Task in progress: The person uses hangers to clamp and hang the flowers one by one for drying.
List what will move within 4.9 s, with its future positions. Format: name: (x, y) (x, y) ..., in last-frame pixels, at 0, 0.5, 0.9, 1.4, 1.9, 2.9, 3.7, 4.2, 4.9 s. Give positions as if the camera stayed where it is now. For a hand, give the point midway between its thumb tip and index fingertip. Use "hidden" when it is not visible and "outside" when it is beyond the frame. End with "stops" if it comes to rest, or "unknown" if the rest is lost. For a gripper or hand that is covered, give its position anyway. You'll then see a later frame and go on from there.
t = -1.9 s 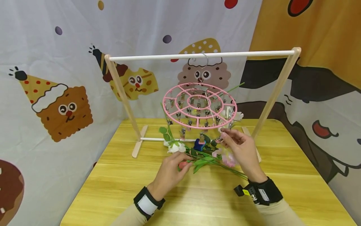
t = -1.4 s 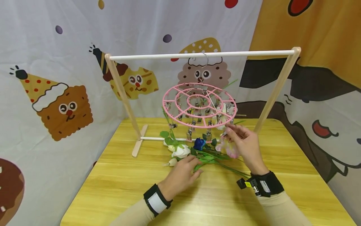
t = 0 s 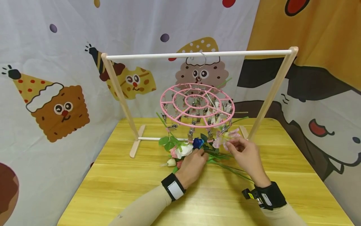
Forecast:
pink rose: (195, 154) (197, 160) (199, 160) (201, 152) (195, 148) (185, 150) (188, 149) (190, 149) (196, 148)
left hand: (207, 160) (212, 166) (208, 165) (201, 158) (194, 153) (188, 150) (190, 150) (193, 150) (199, 149)
right hand: (229, 144) (233, 155) (247, 148) (250, 136) (206, 147) (197, 139) (199, 135) (206, 132) (210, 132)

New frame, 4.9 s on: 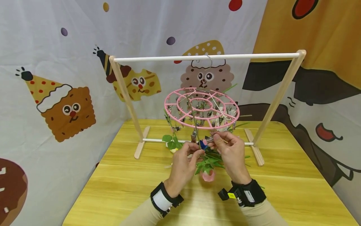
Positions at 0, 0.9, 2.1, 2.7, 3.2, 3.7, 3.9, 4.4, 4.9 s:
pink rose: (201, 150) (206, 147) (219, 146) (227, 142) (225, 140) (234, 145) stops
left hand: (204, 151) (210, 149) (199, 159) (184, 159) (186, 167) (201, 176) (206, 178) (206, 172) (205, 167)
right hand: (215, 134) (214, 137) (224, 135) (231, 132) (235, 135) (233, 171) (234, 175) (238, 175) (245, 165)

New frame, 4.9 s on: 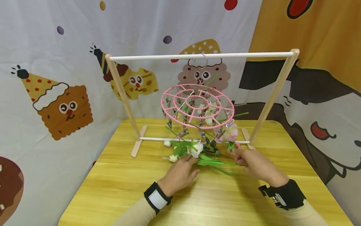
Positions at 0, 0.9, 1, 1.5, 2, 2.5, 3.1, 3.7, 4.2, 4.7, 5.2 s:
pink tulip: (208, 161) (206, 160) (205, 160) (202, 158) (190, 157) (181, 151) (174, 145) (183, 150) (187, 150) stops
left hand: (201, 165) (198, 165) (200, 165) (206, 165) (189, 160) (178, 156) (175, 152) (187, 156) (195, 157) (201, 158) (202, 155)
right hand: (241, 163) (235, 157) (231, 157) (212, 160) (208, 143) (209, 137) (221, 132) (212, 142) (211, 136) (207, 138) (204, 139)

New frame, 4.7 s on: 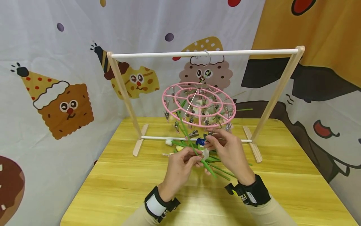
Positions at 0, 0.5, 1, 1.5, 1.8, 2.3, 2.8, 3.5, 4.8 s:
pink tulip: (194, 149) (193, 148) (195, 147) (197, 144) (199, 144) (200, 144) (204, 142) (215, 141) (232, 131)
left hand: (204, 157) (205, 154) (205, 152) (207, 151) (208, 150) (208, 152) (203, 157) (190, 160) (198, 165)
right hand: (210, 137) (207, 138) (208, 138) (208, 137) (207, 137) (207, 137) (211, 136) (220, 134) (235, 123)

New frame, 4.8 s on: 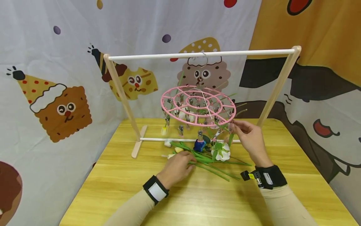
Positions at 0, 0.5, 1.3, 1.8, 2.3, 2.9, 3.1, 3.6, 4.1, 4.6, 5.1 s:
cream white tulip: (195, 163) (197, 164) (199, 162) (197, 168) (196, 161) (194, 158) (194, 157) (189, 151) (185, 151) (186, 149) (193, 146)
left hand: (197, 166) (199, 166) (198, 170) (197, 168) (195, 161) (189, 156) (189, 156) (185, 156) (184, 154) (190, 153) (196, 151)
right hand: (234, 123) (237, 133) (226, 166) (216, 177) (217, 169) (219, 163) (221, 158) (229, 150) (219, 147) (212, 140) (208, 135)

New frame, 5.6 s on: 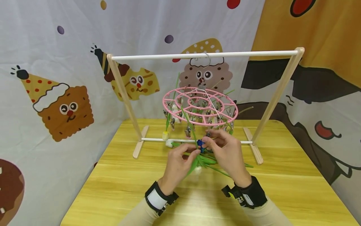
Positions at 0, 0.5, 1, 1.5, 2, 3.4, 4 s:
cream white tulip: (196, 144) (198, 144) (200, 143) (201, 142) (204, 142) (217, 140) (227, 138)
left hand: (202, 151) (206, 151) (208, 150) (210, 149) (210, 149) (195, 157) (205, 162)
right hand: (207, 137) (212, 133) (215, 132) (213, 133) (212, 133) (223, 130) (230, 127)

